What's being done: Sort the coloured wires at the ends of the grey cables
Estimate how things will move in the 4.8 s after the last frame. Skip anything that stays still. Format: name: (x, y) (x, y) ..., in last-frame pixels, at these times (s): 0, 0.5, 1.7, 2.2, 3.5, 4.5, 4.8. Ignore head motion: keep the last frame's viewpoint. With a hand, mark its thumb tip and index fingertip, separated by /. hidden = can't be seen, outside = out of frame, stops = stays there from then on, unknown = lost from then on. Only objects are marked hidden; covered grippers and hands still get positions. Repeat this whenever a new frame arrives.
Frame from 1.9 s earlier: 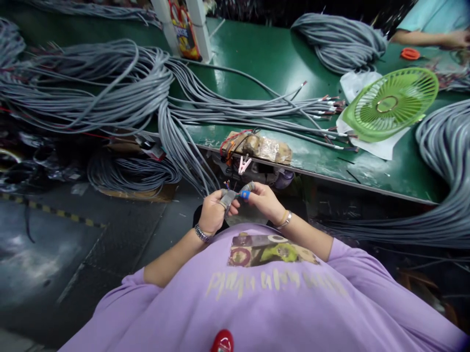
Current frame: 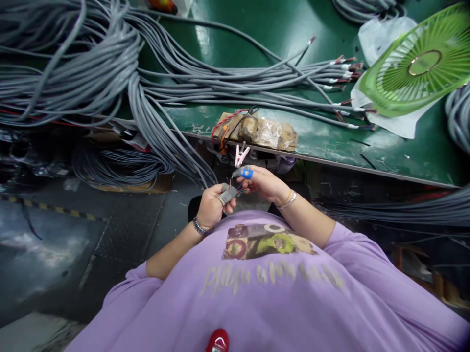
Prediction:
bunch of grey cables with coloured wire ends: (232, 185) (233, 185) (232, 171) stops
left hand: (236, 189)/(232, 200) (236, 188)/(232, 199) (237, 176)/(237, 184) (239, 178)/(237, 188) (237, 180)/(236, 191) (238, 175)/(237, 183) (236, 180)/(235, 188)
right hand: (238, 174)/(239, 176) (241, 169)/(246, 175) (252, 137)/(234, 154) (243, 149)/(239, 161) (249, 142)/(235, 157) (247, 135)/(233, 152) (252, 137)/(235, 155)

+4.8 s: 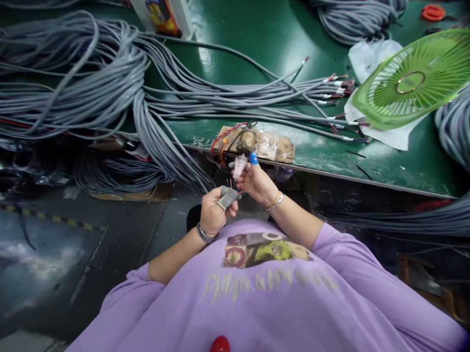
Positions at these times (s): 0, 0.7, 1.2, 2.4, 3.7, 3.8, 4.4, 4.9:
left hand: (235, 191)/(234, 200) (232, 185)/(233, 192) (233, 184)/(234, 190) (244, 200)/(242, 209) (233, 186)/(235, 192) (234, 184)/(236, 191) (235, 188)/(236, 195) (241, 196)/(240, 205)
right hand: (251, 150)/(235, 166) (247, 155)/(236, 170) (245, 149)/(232, 161) (238, 190)/(238, 191) (246, 156)/(239, 173) (245, 156)/(240, 172) (254, 153)/(238, 173) (237, 190)/(242, 190)

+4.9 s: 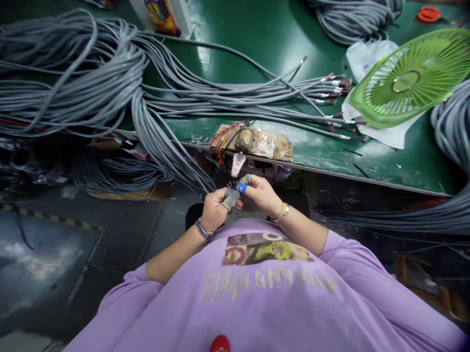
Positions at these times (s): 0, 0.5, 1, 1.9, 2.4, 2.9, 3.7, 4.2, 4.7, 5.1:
bunch of grey cables with coloured wire ends: (232, 187) (220, 181) (223, 184) (223, 184) (226, 184) (225, 186) (226, 185) (226, 181) stops
left hand: (239, 194)/(238, 202) (224, 186)/(224, 188) (228, 190)/(227, 195) (226, 189)/(227, 193) (229, 189)/(229, 196) (228, 191)/(228, 196) (231, 191)/(229, 199) (228, 187)/(228, 193) (233, 183)/(232, 191) (233, 187)/(232, 196)
right hand: (235, 187)/(240, 188) (230, 192)/(236, 192) (227, 182)/(234, 186) (242, 174)/(241, 178) (236, 188)/(237, 186) (242, 175)/(241, 179) (230, 187)/(235, 188) (246, 150)/(234, 167) (241, 148)/(232, 162) (247, 149)/(232, 165)

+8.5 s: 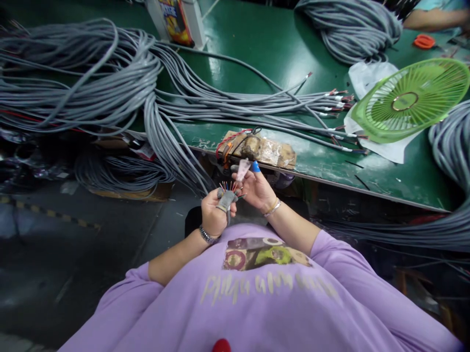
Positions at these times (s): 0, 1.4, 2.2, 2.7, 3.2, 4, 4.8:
bunch of grey cables with coloured wire ends: (229, 187) (227, 182) (227, 192) (242, 201) (239, 196) (231, 191) (232, 192)
left hand: (232, 192)/(231, 199) (233, 187)/(233, 191) (234, 198)/(233, 202) (253, 209)/(245, 216) (246, 202)/(243, 208) (236, 197)/(235, 202) (238, 198)/(236, 204)
right hand: (253, 160)/(239, 171) (251, 156)/(238, 172) (245, 178)/(243, 186) (241, 187)/(244, 190) (244, 197)/(246, 197) (240, 189)/(242, 192) (242, 187)/(246, 190)

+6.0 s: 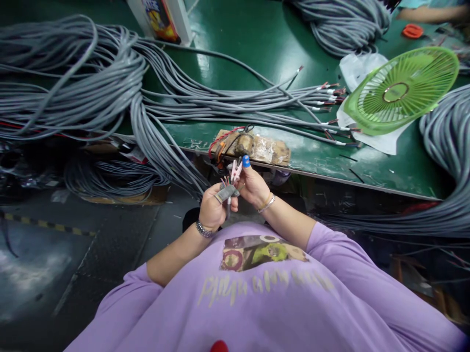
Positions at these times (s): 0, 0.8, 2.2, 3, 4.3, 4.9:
bunch of grey cables with coloured wire ends: (227, 182) (225, 189) (225, 184) (222, 179) (211, 207) (211, 207)
left hand: (234, 186)/(233, 194) (231, 194)/(232, 199) (232, 189)/(232, 195) (226, 186)/(223, 185) (216, 198)/(213, 189) (176, 247)/(176, 241)
right hand: (245, 152)/(233, 171) (239, 172)/(232, 184) (246, 154)/(233, 168) (244, 158)/(233, 173) (265, 180)/(261, 186) (301, 204)/(297, 206)

